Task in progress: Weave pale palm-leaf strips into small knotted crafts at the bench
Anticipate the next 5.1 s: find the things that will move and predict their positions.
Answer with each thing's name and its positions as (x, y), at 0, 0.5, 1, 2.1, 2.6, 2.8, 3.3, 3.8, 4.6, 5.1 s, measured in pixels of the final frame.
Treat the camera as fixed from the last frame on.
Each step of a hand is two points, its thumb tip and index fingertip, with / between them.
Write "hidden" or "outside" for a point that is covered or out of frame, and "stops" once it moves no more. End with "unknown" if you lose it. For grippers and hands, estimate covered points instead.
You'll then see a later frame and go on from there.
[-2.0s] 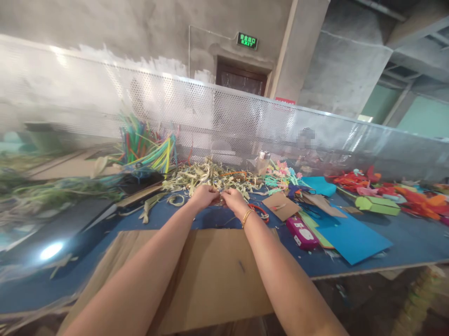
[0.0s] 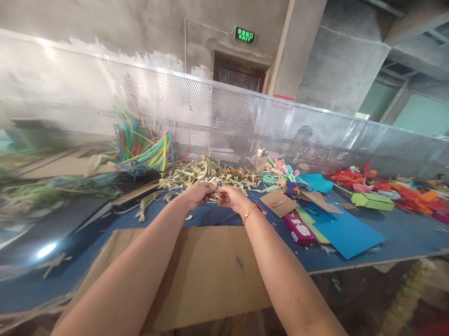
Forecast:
small knotted palm-leaf craft: (217, 191) (216, 189) (227, 176) (218, 180) (219, 181) (218, 182) (219, 182) (219, 182) (225, 181) (234, 177)
left hand: (219, 190)/(214, 192) (220, 196)/(217, 195) (215, 188)/(214, 190) (220, 188)/(215, 191) (219, 188)/(214, 192) (219, 189)/(214, 193) (217, 190)/(212, 195) (218, 190)/(211, 195) (222, 190)/(216, 191) (221, 202)/(218, 201)
right hand: (220, 190)/(219, 192) (216, 189)/(220, 193) (224, 177)/(226, 185) (218, 186)/(220, 189) (219, 190)/(219, 193) (219, 191)/(219, 194) (219, 191)/(220, 195) (220, 192)/(221, 195) (223, 188)/(225, 191) (227, 179)/(229, 183)

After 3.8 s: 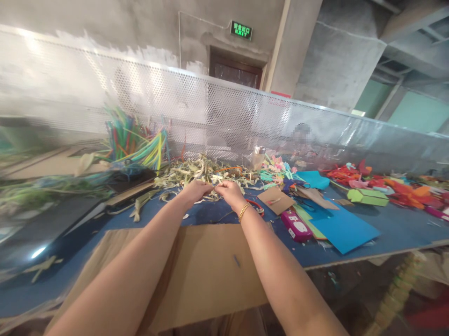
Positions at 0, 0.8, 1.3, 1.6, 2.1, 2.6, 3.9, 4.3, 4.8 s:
small knotted palm-leaf craft: (216, 180) (222, 179) (231, 175) (221, 179) (210, 180) (211, 175) (210, 181) stops
left hand: (214, 189)/(207, 194) (218, 188)/(213, 190) (218, 201)/(215, 199) (215, 175)/(212, 182) (214, 178)/(208, 183) (213, 177)/(207, 182) (212, 178)/(210, 181) (215, 184)/(213, 184) (217, 185)/(214, 183)
right hand: (216, 190)/(218, 193) (219, 187)/(222, 190) (224, 178)/(226, 181) (218, 183)/(221, 187) (212, 184)/(210, 190) (216, 180)/(214, 189) (208, 186)/(208, 190) (211, 187)/(211, 190) (211, 188)/(212, 190)

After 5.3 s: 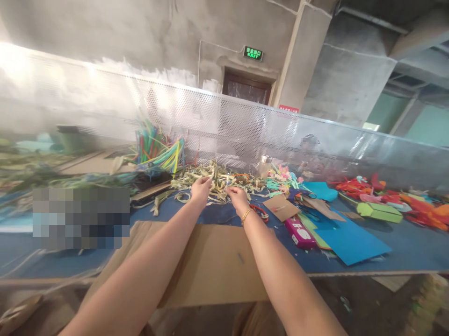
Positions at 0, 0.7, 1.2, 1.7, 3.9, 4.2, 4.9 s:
small knotted palm-leaf craft: (214, 175) (215, 178) (223, 185) (218, 185) (212, 178) (219, 181) (224, 182)
left hand: (214, 181)/(212, 179) (217, 185)/(215, 184) (223, 189)/(222, 190) (220, 183)/(216, 188) (211, 185)/(213, 185) (219, 190)/(218, 188) (220, 190)/(220, 194)
right hand: (225, 189)/(225, 190) (226, 190)/(226, 191) (224, 190)/(223, 192) (219, 193)/(220, 196) (211, 184)/(209, 192) (217, 184)/(216, 185) (218, 186)/(217, 190)

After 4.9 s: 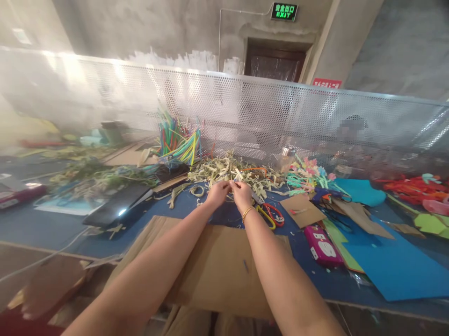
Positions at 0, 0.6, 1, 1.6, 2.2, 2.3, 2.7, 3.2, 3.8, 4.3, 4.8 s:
small knotted palm-leaf craft: (237, 177) (243, 173) (248, 173) (245, 169) (234, 171) (233, 174) (222, 170) (226, 169) (236, 178) hidden hidden
left hand: (232, 186)/(232, 190) (234, 187)/(232, 188) (232, 186)/(232, 188) (220, 181)/(220, 185) unknown
right hand: (230, 182)/(230, 185) (236, 178)/(235, 181) (240, 176)/(238, 180) (235, 175)/(233, 178) (233, 181)/(233, 179) (231, 183)/(232, 183) (225, 188)/(226, 192) (231, 183)/(231, 185) (236, 180)/(237, 183) (259, 175)/(258, 172) (226, 163)/(240, 154)

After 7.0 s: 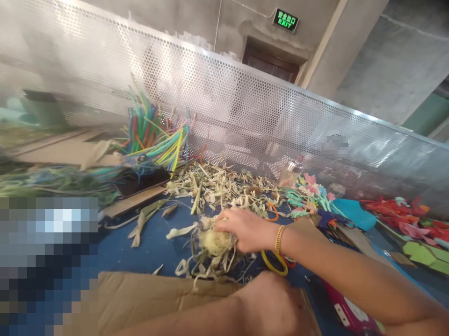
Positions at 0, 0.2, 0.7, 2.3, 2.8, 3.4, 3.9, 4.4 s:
heap of pale palm-leaf strips: (219, 188) (219, 188) (213, 185) (238, 190) (241, 195) (245, 190) (240, 195) (234, 186)
tangled clump of yellowish leaf fibres: (214, 242) (239, 205) hidden hidden hidden hidden hidden hidden
left hand: (307, 328)/(307, 321) (304, 335)/(290, 328) (300, 327)/(290, 326) (297, 312)/(303, 315) outside/(294, 322) (295, 296)/(298, 295) (304, 332)/(289, 321) (307, 333)/(300, 325)
right hand: (237, 239)/(219, 233) (257, 203)/(240, 199) (217, 193)/(213, 175) (217, 184)/(214, 176) (233, 203)/(225, 197) (209, 186)/(207, 179) (231, 191)/(230, 174) (227, 187)/(226, 175)

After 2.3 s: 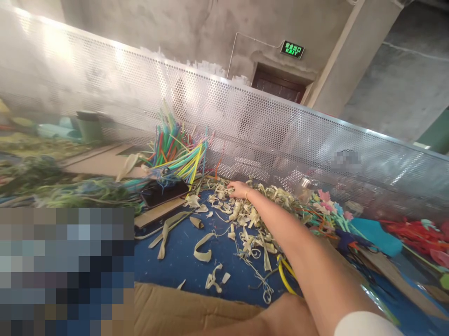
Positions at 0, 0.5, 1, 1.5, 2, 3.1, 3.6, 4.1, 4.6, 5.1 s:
heap of pale palm-leaf strips: (251, 204) (257, 210) (258, 205) (255, 209) (248, 201) hidden (239, 192) (237, 198) (247, 200) (247, 200)
single pale palm-leaf strip: hidden hidden hidden hidden hidden hidden hidden hidden (269, 191) (247, 226)
left hand: outside outside (321, 326)/(324, 325) outside outside outside outside outside outside (255, 227)/(245, 229)
right hand: (231, 198)/(228, 189) (248, 218)/(240, 211) (224, 199)/(221, 192) (246, 205)/(244, 188) (242, 201)/(240, 189) unknown

